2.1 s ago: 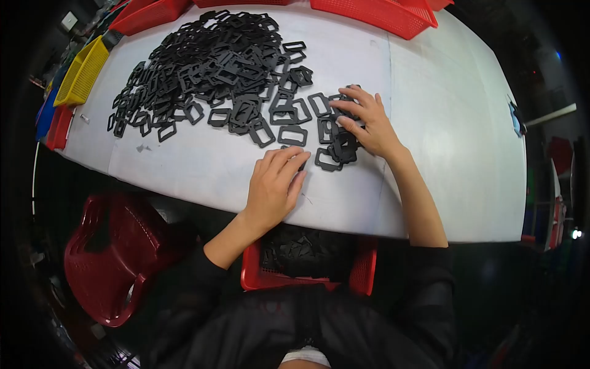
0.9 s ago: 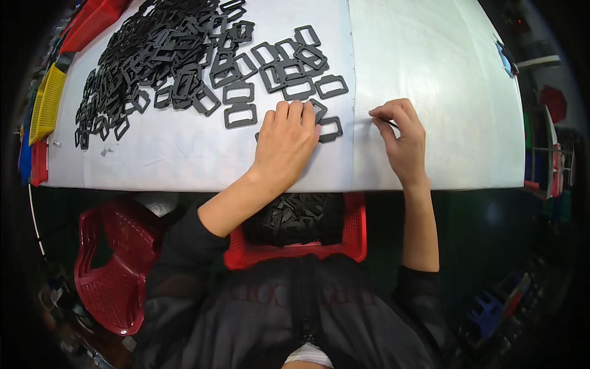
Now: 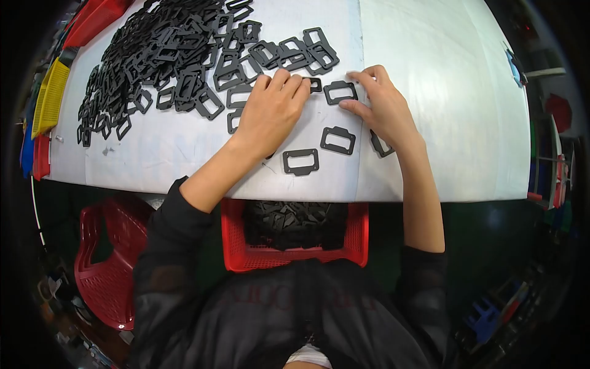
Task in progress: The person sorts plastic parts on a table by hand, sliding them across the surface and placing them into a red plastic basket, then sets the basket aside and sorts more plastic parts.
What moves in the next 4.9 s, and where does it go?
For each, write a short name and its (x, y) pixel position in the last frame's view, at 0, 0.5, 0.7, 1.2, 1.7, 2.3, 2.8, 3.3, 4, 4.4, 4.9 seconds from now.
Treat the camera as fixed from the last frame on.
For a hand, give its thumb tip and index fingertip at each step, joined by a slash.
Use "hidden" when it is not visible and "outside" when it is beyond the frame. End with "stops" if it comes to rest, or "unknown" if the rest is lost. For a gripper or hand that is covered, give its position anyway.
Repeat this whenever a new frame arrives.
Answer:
black plastic frame: (340, 92) (343, 121) stops
black plastic frame: (309, 86) (302, 120) stops
black plastic frame: hidden (293, 53) (307, 88) (303, 96) stops
black plastic frame: (323, 56) (325, 53) (333, 50) (350, 92) stops
black plastic frame: hidden (318, 65) (318, 65) (322, 64) (334, 48) (353, 57) stops
black plastic frame: (315, 39) (315, 39) (315, 39) (315, 39) (315, 39) (283, 49) (301, 64) stops
black plastic frame: (237, 121) (237, 121) (237, 121) (237, 121) (237, 121) (237, 121) (237, 121) (230, 121) (228, 127) (220, 134) (221, 132)
black plastic frame: hidden hidden hidden hidden hidden (244, 98) (244, 98) (244, 98) (244, 98) (245, 94) (253, 122)
left hand: (300, 100)/(304, 84) (292, 68)/(294, 49) (297, 83)/(299, 76) (295, 63)/(286, 37) (288, 65)/(295, 47) (242, 51)/(242, 36) (253, 68)/(244, 52) (239, 132)/(229, 111) (226, 136)/(217, 122) (211, 118)/(211, 108) (226, 144)/(218, 121)
right hand: (345, 103)/(355, 82) (328, 69)/(341, 57) (332, 65)/(341, 57) (329, 75)/(325, 52) (324, 53)/(341, 48) (275, 61)/(283, 45) (269, 61)/(291, 51) (283, 53)/(289, 48) (270, 80)/(273, 61) (252, 101)/(264, 86) (254, 133)/(269, 113)

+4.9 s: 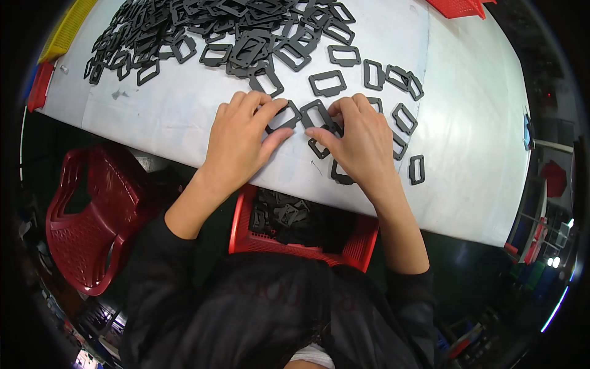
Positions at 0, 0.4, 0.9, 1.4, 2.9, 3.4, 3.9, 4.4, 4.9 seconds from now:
black plastic frame: (396, 146) (396, 146) (396, 146) (377, 162) hidden hidden hidden hidden hidden
black plastic frame: (283, 116) (282, 134) (324, 174) (338, 183) hidden hidden hidden hidden hidden
black plastic frame: hidden hidden hidden hidden hidden hidden (358, 71) (348, 136) (343, 140)
black plastic frame: hidden hidden hidden hidden hidden hidden (380, 82) (354, 172) (354, 172)
black plastic frame: hidden hidden hidden hidden hidden hidden hidden (319, 73) (313, 87)
left hand: (282, 130)/(282, 103) (285, 151)/(281, 120) (304, 202)/(321, 177) (346, 147)/(357, 132) (233, 82)/(231, 58) (330, 92)/(355, 69) (351, 90)/(351, 61) (342, 121)/(346, 103) (303, 84)/(305, 68)
right hand: (314, 128)/(334, 113) (328, 153)/(336, 137) (322, 231)/(332, 193) (389, 156)/(398, 135) (309, 116)/(313, 82) (379, 112)/(383, 78) (373, 96)/(381, 86) (393, 88)/(402, 74) (346, 67)/(352, 58)

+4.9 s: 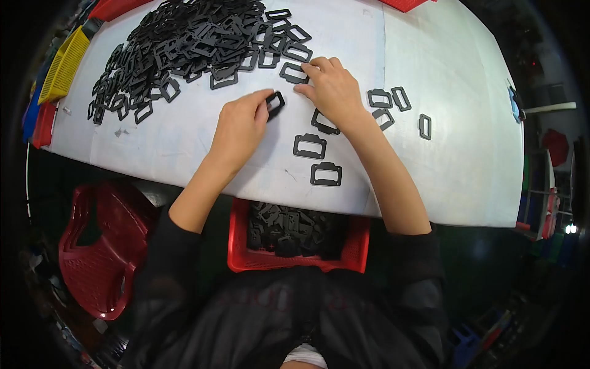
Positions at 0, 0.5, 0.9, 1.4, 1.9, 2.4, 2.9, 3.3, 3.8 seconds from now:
black plastic frame: (273, 105) (309, 123) hidden hidden hidden hidden hidden hidden hidden
black plastic frame: (425, 126) (425, 126) (425, 126) (425, 126) (425, 126) (392, 123) (358, 140) stops
black plastic frame: (401, 99) (401, 99) (401, 99) (401, 99) (369, 128) (338, 117) stops
black plastic frame: (380, 98) (380, 98) (386, 101) (371, 96) (319, 140) stops
black plastic frame: (381, 120) (381, 120) (382, 121) (330, 176) stops
black plastic frame: hidden (299, 52) (299, 52) (299, 52) (302, 49) (312, 108) stops
black plastic frame: hidden hidden hidden hidden hidden hidden (287, 76) (285, 100) (285, 100)
left hand: (265, 105)/(266, 91) (293, 126)/(303, 112) (366, 118)/(374, 111) (354, 107)/(358, 96) (298, 61)/(310, 47) (290, 68)/(283, 61) (278, 69)/(277, 63) (275, 65)/(265, 54) (273, 66)/(275, 60)
right hand: (303, 82)/(307, 73) (320, 129)/(320, 119) (371, 131)/(387, 115) (378, 134)/(382, 127) (391, 114)/(390, 106) (403, 112)/(400, 106) (311, 53)/(312, 39) (291, 66)/(285, 47) (317, 61)/(314, 48)

